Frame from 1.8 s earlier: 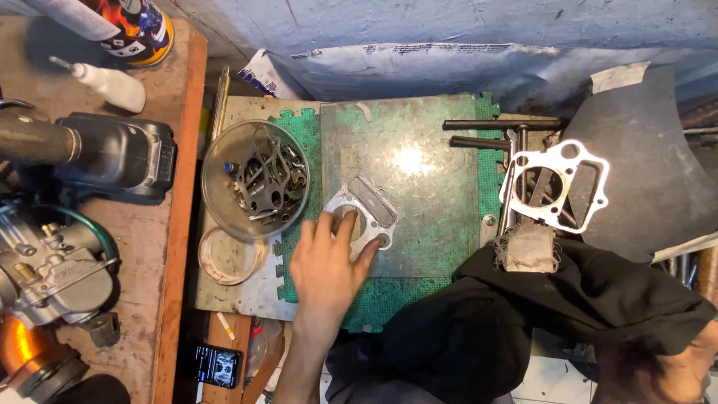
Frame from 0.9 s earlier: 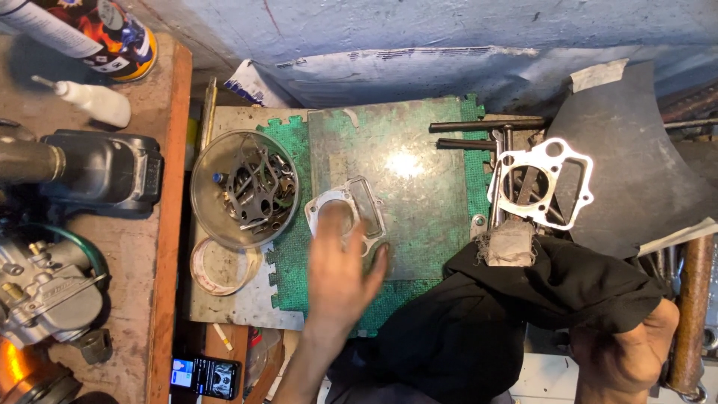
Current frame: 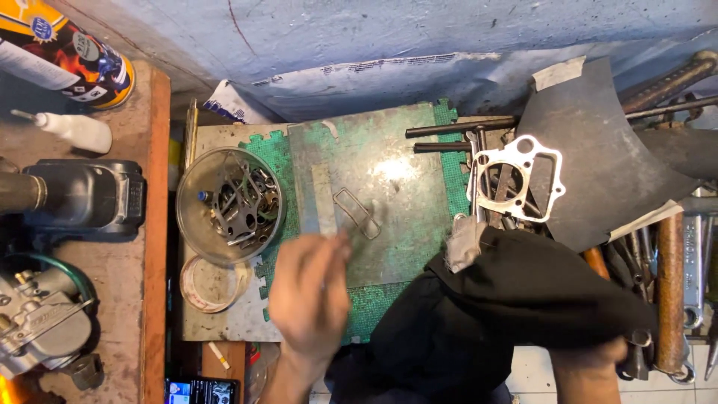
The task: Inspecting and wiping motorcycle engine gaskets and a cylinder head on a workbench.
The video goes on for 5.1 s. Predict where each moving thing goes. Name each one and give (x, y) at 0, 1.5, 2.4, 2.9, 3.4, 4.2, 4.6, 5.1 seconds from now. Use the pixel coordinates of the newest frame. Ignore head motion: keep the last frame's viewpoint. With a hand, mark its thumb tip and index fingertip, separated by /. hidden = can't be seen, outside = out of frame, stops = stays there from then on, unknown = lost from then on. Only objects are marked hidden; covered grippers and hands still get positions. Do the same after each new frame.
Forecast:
thin silver gasket with wide slot: hidden (388, 264) (369, 263) (385, 281) (400, 282) (381, 270) (345, 238) (391, 226)
black cloth: (505, 297) (426, 273) (488, 265) (421, 269) (436, 286) (436, 286) (435, 286) (439, 253)
left hand: (348, 253)/(344, 233) (369, 315)/(414, 248) (291, 275)/(359, 185) (381, 303)/(388, 227) (399, 277)/(409, 254) (360, 243)/(364, 240) (319, 223)/(329, 216) (372, 265)/(383, 226)
right hand: (576, 311)/(533, 284) (404, 316)/(408, 268) (526, 280)/(503, 241) (414, 291)/(422, 220) (434, 256)/(437, 229) (464, 242)/(462, 231) (443, 262)/(442, 260) (401, 294)/(403, 249)

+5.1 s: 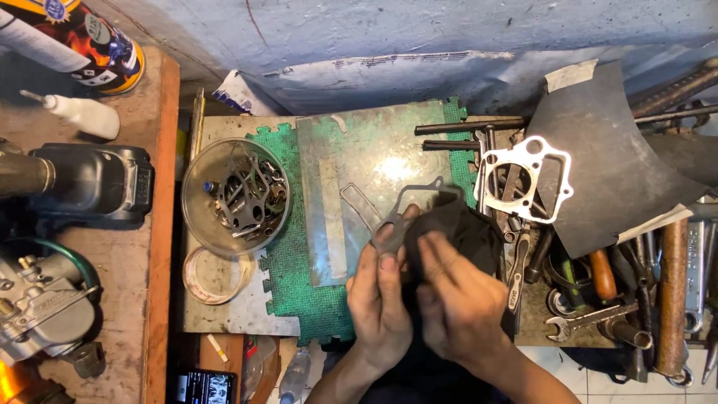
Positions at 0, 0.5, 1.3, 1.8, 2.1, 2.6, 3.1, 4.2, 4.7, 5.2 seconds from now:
thin silver gasket with wide slot: (404, 219) (408, 221) (405, 247) (359, 232) (416, 258) (432, 268) (434, 271) (373, 220) (393, 227) (382, 228)
black cloth: (451, 247) (453, 242) (441, 281) (443, 272) (437, 260) (440, 276) (442, 282) (440, 250) (434, 268) (436, 261)
left hand: (384, 257)/(396, 219) (389, 259)/(396, 223) (398, 248)/(381, 232) (354, 228)/(358, 226) (414, 263)/(409, 259) (425, 279)/(420, 269) (425, 272)/(421, 266) (317, 254)/(360, 235) (326, 262)/(378, 239) (312, 252)/(366, 232)
right hand: (412, 287)/(415, 243) (418, 277)/(416, 241) (451, 254)/(452, 231) (426, 299)/(434, 280) (429, 271)/(439, 248) (443, 276)/(445, 259) (444, 275)/(448, 262) (393, 303)/(397, 279) (399, 307)/(399, 281) (404, 310)/(404, 283)

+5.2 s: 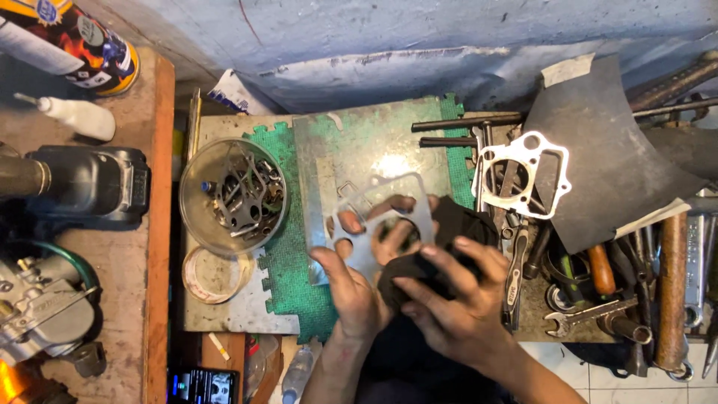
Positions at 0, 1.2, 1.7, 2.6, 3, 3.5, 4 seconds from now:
thin silver gasket with wide slot: (384, 224) (406, 241) (409, 269) (398, 269) (389, 259) (393, 271) (393, 261)
black cloth: (438, 258) (437, 274) (464, 280) (439, 262) (456, 263) (434, 266) (437, 268)
left hand: (313, 248)/(368, 227) (382, 241)/(384, 237) (394, 255)/(394, 257) (396, 249)/(402, 244) (357, 225)/(366, 219) (404, 243)/(406, 231) (396, 235)/(401, 226)
right hand: (405, 307)/(406, 280) (437, 271)/(446, 219) (465, 252)/(475, 204) (446, 260)/(462, 208) (494, 249)/(491, 231) (437, 262)/(440, 240) (438, 256)/(444, 228)

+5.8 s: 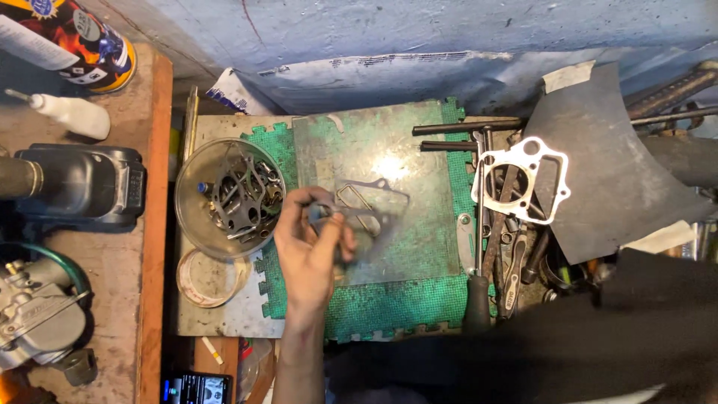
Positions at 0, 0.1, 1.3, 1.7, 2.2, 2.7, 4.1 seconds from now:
thin silver gasket with wide slot: (359, 219) (375, 210) (419, 237) (424, 233) (381, 238) (358, 218) (381, 210)
black cloth: hidden (554, 305) (607, 272) stops
silver gasket with narrow slot: (521, 181) (521, 181) (521, 181) (521, 181) (521, 181) (533, 181) (437, 235)
left hand: (339, 217)/(330, 200) (369, 236)/(365, 232) (381, 256)/(371, 251) (356, 239)/(347, 229) (346, 243)/(340, 228) (322, 237)/(316, 227) (354, 233)/(349, 222)

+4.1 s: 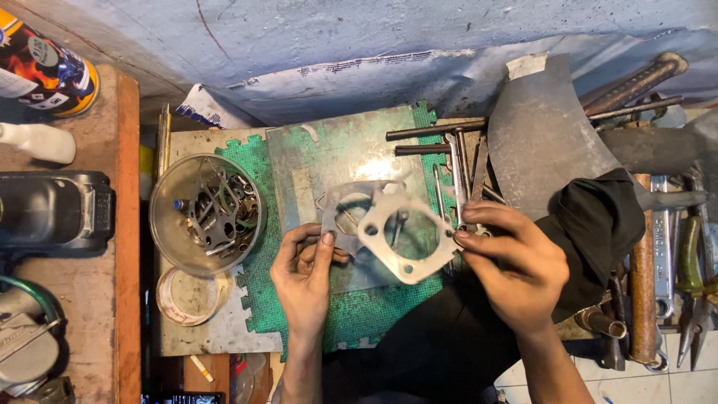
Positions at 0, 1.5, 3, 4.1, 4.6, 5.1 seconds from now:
thin silver gasket with wide slot: (353, 213) (356, 198) stops
black cloth: (561, 252) (561, 252) (447, 284) (445, 288) (444, 289) (498, 270)
silver gasket with narrow slot: (406, 233) (406, 219) hidden hidden hidden (402, 277)
left hand: (329, 238)/(323, 227) (371, 244)/(348, 192) (412, 283)/(423, 246) (409, 283)/(418, 253) (412, 280)/(420, 249) (365, 248)/(371, 239)
right hand: (459, 249)/(463, 234) (422, 291)/(413, 273) (437, 260)/(450, 239) (428, 271)/(435, 242) (430, 267)/(437, 243) (550, 224)/(559, 208)

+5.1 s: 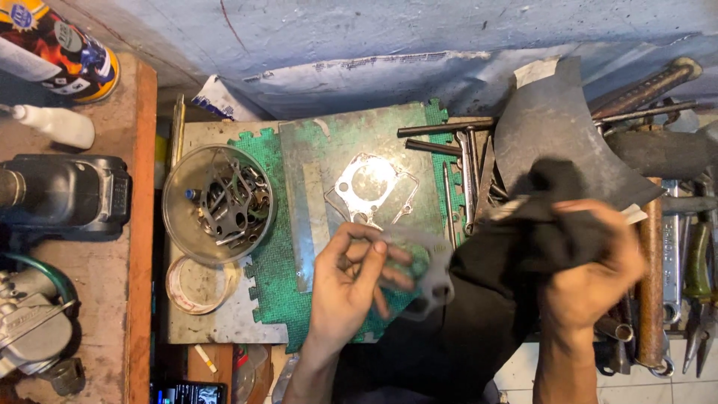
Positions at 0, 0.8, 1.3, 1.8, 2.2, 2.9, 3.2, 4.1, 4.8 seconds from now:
black cloth: (510, 269) (487, 273) (447, 264) (447, 265) (447, 265) (445, 263) (448, 264) (480, 262) (454, 282)
silver gasket with narrow slot: (413, 273) (407, 300) (418, 304) (423, 304) (421, 303) (421, 286) (419, 285) (410, 283) (405, 313)
left hand: (377, 242)/(383, 234) (395, 270)/(392, 267) (420, 270)/(414, 266) (427, 277)/(424, 269) (423, 279)/(420, 270) (415, 276)/(412, 268) (407, 278)/(406, 267) (386, 250)/(385, 253) (403, 276)/(398, 280)
right hand: (565, 225)/(575, 209) (513, 253)/(530, 237) (435, 279)/(462, 253) (440, 287)/(463, 261) (443, 290)/(463, 265) (444, 288)/(463, 262) (443, 288)/(460, 260) (484, 252)/(496, 234) (448, 290)/(468, 266)

